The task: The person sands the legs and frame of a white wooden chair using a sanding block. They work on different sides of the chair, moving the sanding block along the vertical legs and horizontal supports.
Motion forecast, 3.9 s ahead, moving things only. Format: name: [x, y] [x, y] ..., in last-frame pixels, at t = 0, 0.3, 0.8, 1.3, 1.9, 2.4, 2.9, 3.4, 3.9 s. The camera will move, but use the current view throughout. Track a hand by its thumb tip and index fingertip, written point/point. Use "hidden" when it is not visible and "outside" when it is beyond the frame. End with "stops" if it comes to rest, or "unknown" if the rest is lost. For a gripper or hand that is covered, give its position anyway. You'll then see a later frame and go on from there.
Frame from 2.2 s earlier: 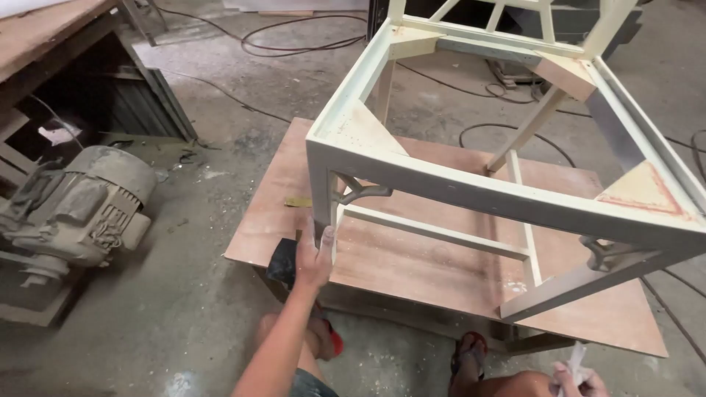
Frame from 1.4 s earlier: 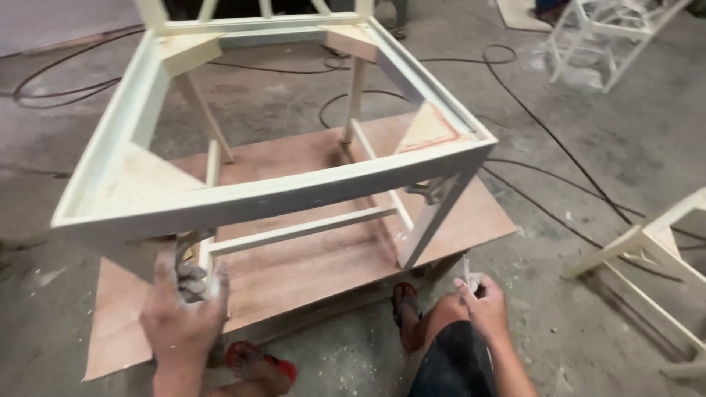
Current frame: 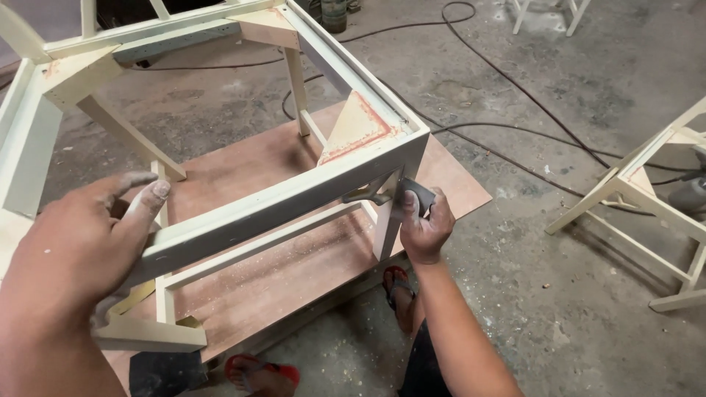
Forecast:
white wooden chair frame: [248, 215] [250, 220] [249, 220] [252, 220] [247, 221] [244, 222] [229, 221] [192, 86] [182, 15]
folded gray sandpaper: [417, 196] [414, 196] [409, 201] [412, 196] [420, 185] [409, 223] [435, 255] [467, 175] [404, 100]
left hand: [158, 188]/[156, 186] [160, 187]/[163, 189] [166, 179]/[169, 180] [164, 181]/[165, 179] [162, 181]/[164, 175] [163, 179]/[165, 177] [194, 219]/[201, 190] [163, 120]/[96, 91] [125, 48]/[55, 35]
right hand: [412, 196]/[421, 196] [406, 191]/[416, 210] [398, 194]/[405, 207] [402, 192]/[407, 200] [411, 179]/[421, 199] [401, 217]/[403, 223] [444, 242]/[445, 244] [462, 165]/[470, 184] [397, 96]/[419, 127]

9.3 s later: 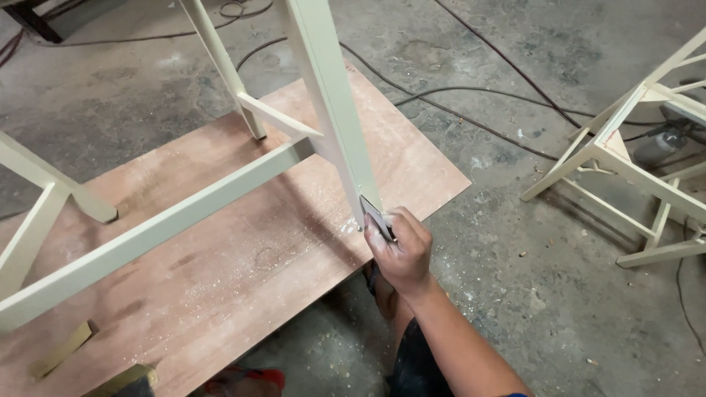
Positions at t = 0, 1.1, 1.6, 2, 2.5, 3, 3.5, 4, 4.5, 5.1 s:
folded gray sandpaper: [377, 219] [375, 206] [376, 83] [297, 32] outside outside outside outside outside [316, 42]
right hand: [364, 220]/[375, 236] [363, 207]/[377, 223] [353, 71]/[412, 24] [284, 64]/[305, 4] [180, 16]/outside [144, 2]/outside [212, 21]/outside [283, 73]/outside [266, 10]/outside [325, 113]/outside

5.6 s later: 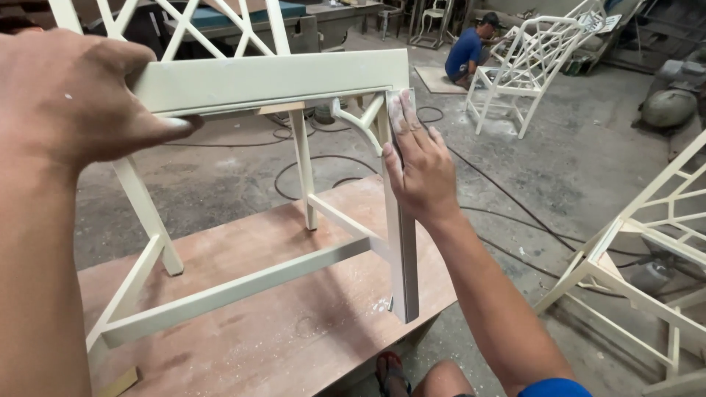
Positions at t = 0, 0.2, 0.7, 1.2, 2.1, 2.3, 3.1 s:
folded gray sandpaper: [398, 116] [401, 137] [404, 112] [407, 135] [404, 156] [400, 114] [416, 159]
left hand: [194, 126]/[110, 106] [202, 130]/[115, 110] [198, 129]/[113, 117] [201, 134]/[121, 123] [198, 123]/[113, 105] stops
right hand: [386, 144]/[393, 100] [390, 161]/[394, 120] [392, 137]/[397, 94] [394, 160]/[399, 118] [390, 179]/[397, 138] [385, 141]/[392, 95] [405, 157]/[413, 159]

